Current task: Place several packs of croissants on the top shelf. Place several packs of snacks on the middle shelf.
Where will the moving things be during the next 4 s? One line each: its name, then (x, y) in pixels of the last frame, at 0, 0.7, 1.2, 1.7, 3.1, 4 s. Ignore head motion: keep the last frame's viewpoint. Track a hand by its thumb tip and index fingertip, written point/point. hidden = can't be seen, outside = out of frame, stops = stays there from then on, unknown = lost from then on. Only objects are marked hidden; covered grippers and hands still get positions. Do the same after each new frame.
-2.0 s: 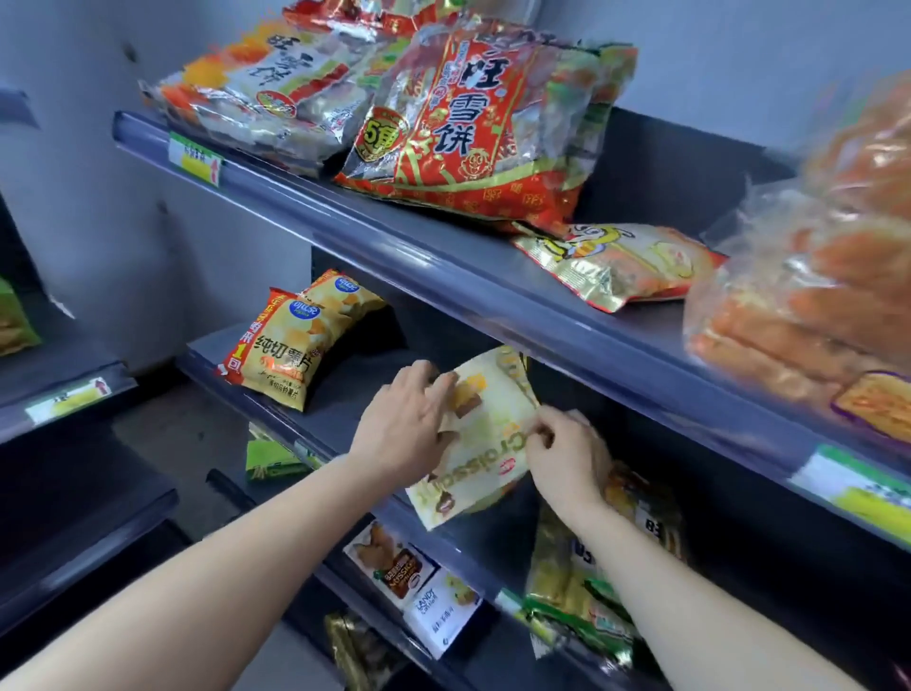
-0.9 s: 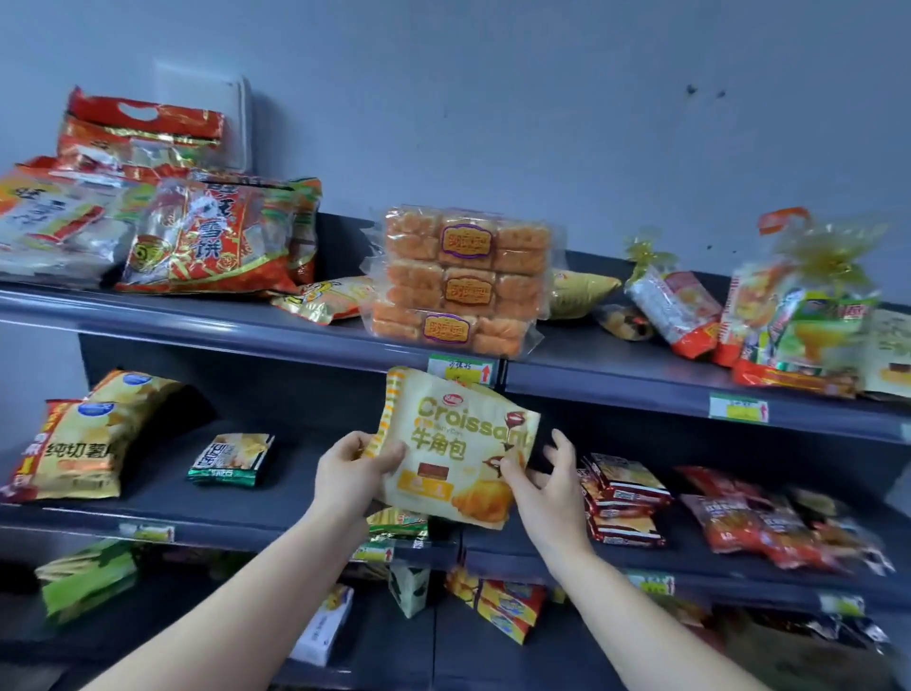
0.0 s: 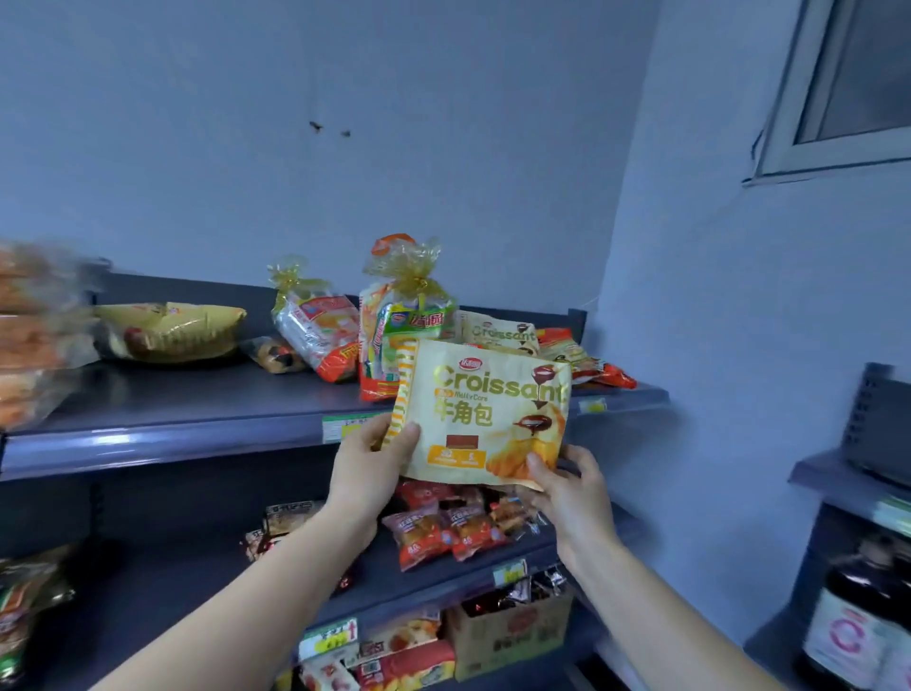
pale yellow croissant pack: (484, 413) (544, 356) (529, 357) (530, 361) (496, 365) (496, 365)
left hand: (413, 424)/(420, 418) (517, 380)/(500, 350) (505, 375)/(487, 365) (508, 379)/(490, 372) (258, 618)/(237, 614) outside
right hand: (528, 459)/(542, 449) (572, 387)/(580, 379) (553, 378)/(553, 378) (552, 383)/(555, 389) (327, 566)/(312, 550) outside

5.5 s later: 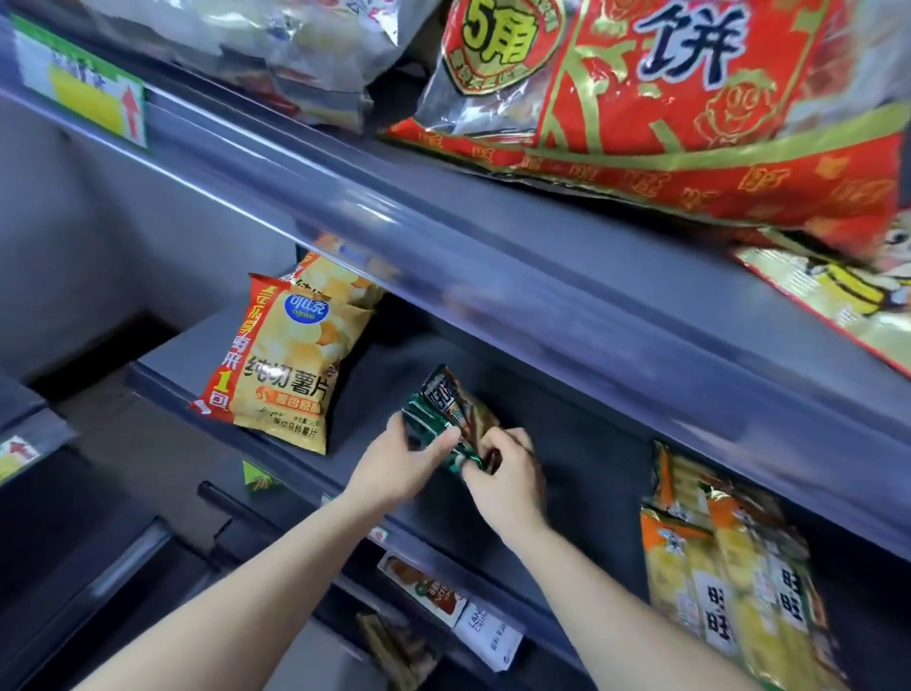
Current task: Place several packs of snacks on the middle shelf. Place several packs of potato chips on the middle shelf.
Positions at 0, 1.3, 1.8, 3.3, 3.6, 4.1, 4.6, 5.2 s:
green and white cracker pack: (451, 419) outside outside outside stops
left hand: (461, 428)/(421, 421) outside outside outside unknown
right hand: (463, 468)/(480, 465) outside outside outside unknown

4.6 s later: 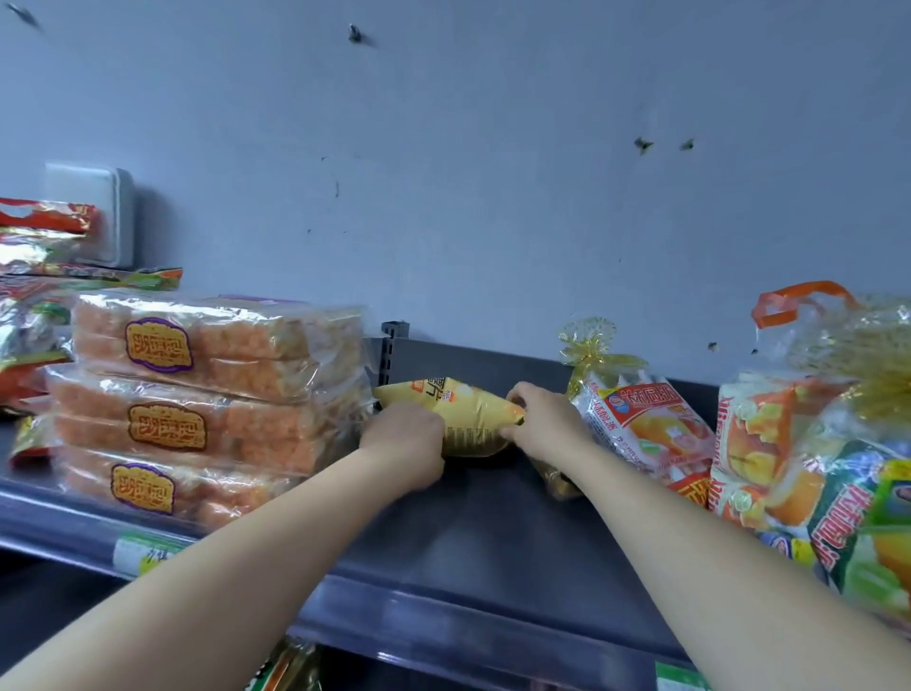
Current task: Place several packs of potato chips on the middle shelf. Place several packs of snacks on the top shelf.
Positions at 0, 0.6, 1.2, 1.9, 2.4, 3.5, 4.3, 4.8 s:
yellow potato chip bag: (453, 416) (453, 330) (336, 339) outside outside outside outside outside
left hand: (435, 451)/(425, 440) (490, 358)/(485, 378) (300, 438)/(325, 395) outside outside outside outside outside
right hand: (499, 427)/(506, 402) (459, 419)/(473, 412) (443, 331)/(386, 354) outside outside outside outside outside

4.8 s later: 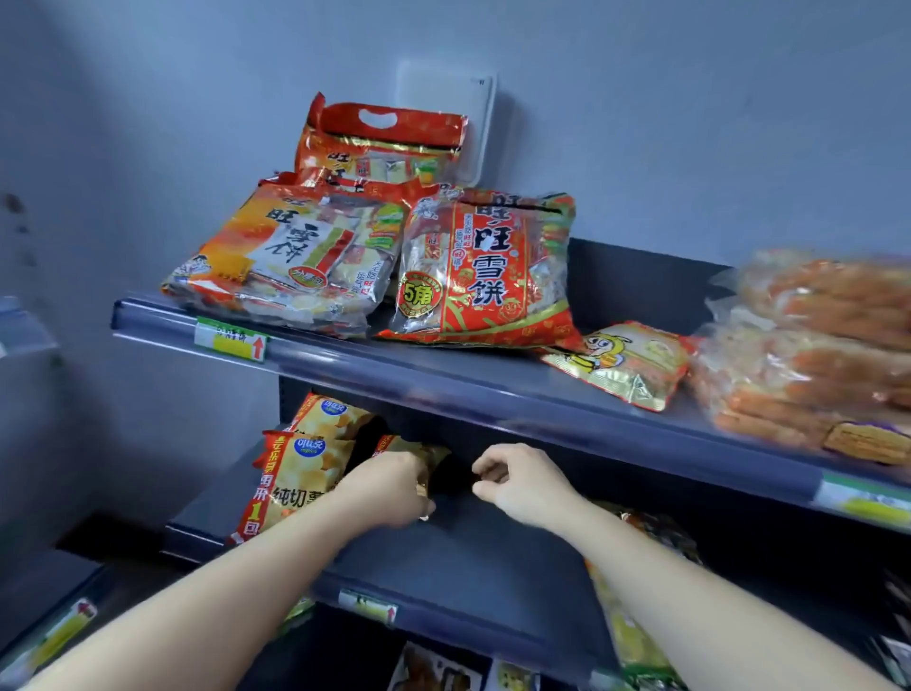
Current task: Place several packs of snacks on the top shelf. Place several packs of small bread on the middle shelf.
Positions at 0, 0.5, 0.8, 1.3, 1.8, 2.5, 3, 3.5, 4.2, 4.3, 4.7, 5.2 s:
red snack bag with cartoon bee: (626, 362) (626, 362) (634, 360) (629, 336) (656, 214) outside outside hidden hidden hidden outside outside
left hand: (433, 500)/(423, 473) (572, 395)/(557, 364) (600, 394)/(582, 374) (605, 382)/(570, 381) (613, 276)/(581, 303) outside outside outside outside outside outside outside
right hand: (474, 484)/(470, 472) (645, 374)/(642, 365) (630, 368)/(636, 361) (661, 335)/(650, 316) (739, 277)/(715, 254) outside outside unknown

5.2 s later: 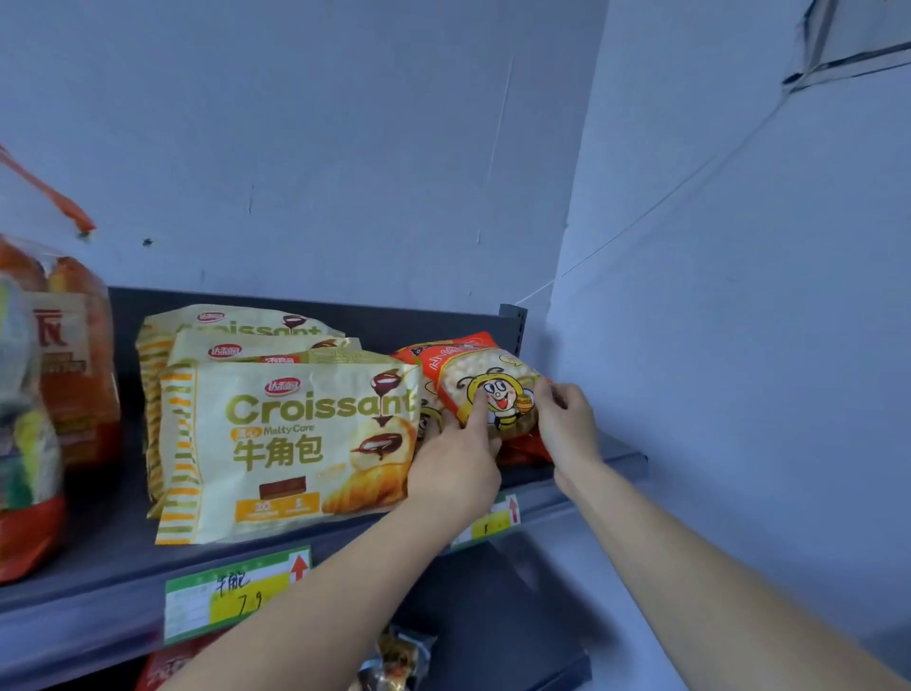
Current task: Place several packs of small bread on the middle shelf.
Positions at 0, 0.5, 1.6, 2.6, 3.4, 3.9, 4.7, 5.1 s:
red snack bag with cartoon bee: (487, 385) (481, 386) (494, 410) stops
left hand: (495, 434)/(480, 378) (492, 451)/(474, 382) outside unknown
right hand: (539, 381)/(538, 392) (522, 400)/(528, 397) (190, 539)/(195, 479) outside outside unknown

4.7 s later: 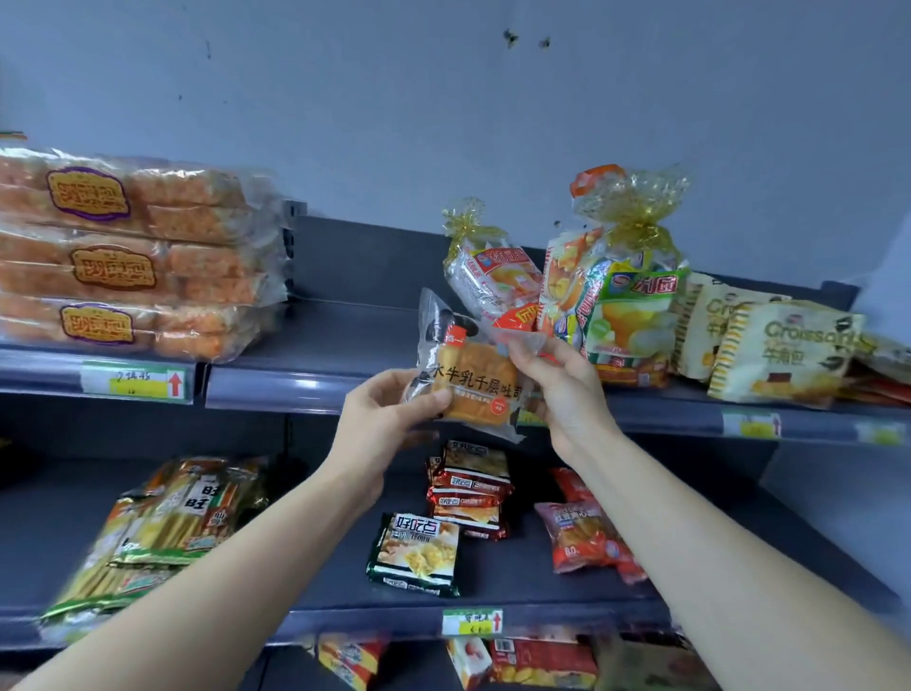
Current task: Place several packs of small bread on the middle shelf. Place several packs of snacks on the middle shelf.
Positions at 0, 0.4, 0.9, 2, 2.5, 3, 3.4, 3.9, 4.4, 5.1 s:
small bread in clear wrapper: (477, 373) (604, 488) (661, 546) (673, 507) (674, 510) (674, 510) hidden hidden hidden hidden
green and white cracker pack: (285, 291) (285, 291) (285, 291) (285, 291) (285, 291) (285, 291) (285, 291) (285, 291) (253, 285) (290, 238)
left hand: (451, 400)/(440, 383) (578, 513)/(564, 520) (630, 566)/(637, 570) (654, 528)/(645, 506) (579, 542)/(571, 544) (442, 484)/(429, 482) (324, 362)/(310, 345) (254, 296)/(270, 262) (115, 323)/(128, 275) (33, 302)/(41, 300)
right hand: (504, 343)/(510, 342) (638, 457)/(643, 441) (691, 567)/(687, 545) (685, 536)/(690, 508) (632, 538)/(619, 517) (488, 517)/(472, 496) (358, 358)/(354, 350) (301, 302)/(307, 297) (274, 303)/(290, 293) (341, 244)/(342, 242)

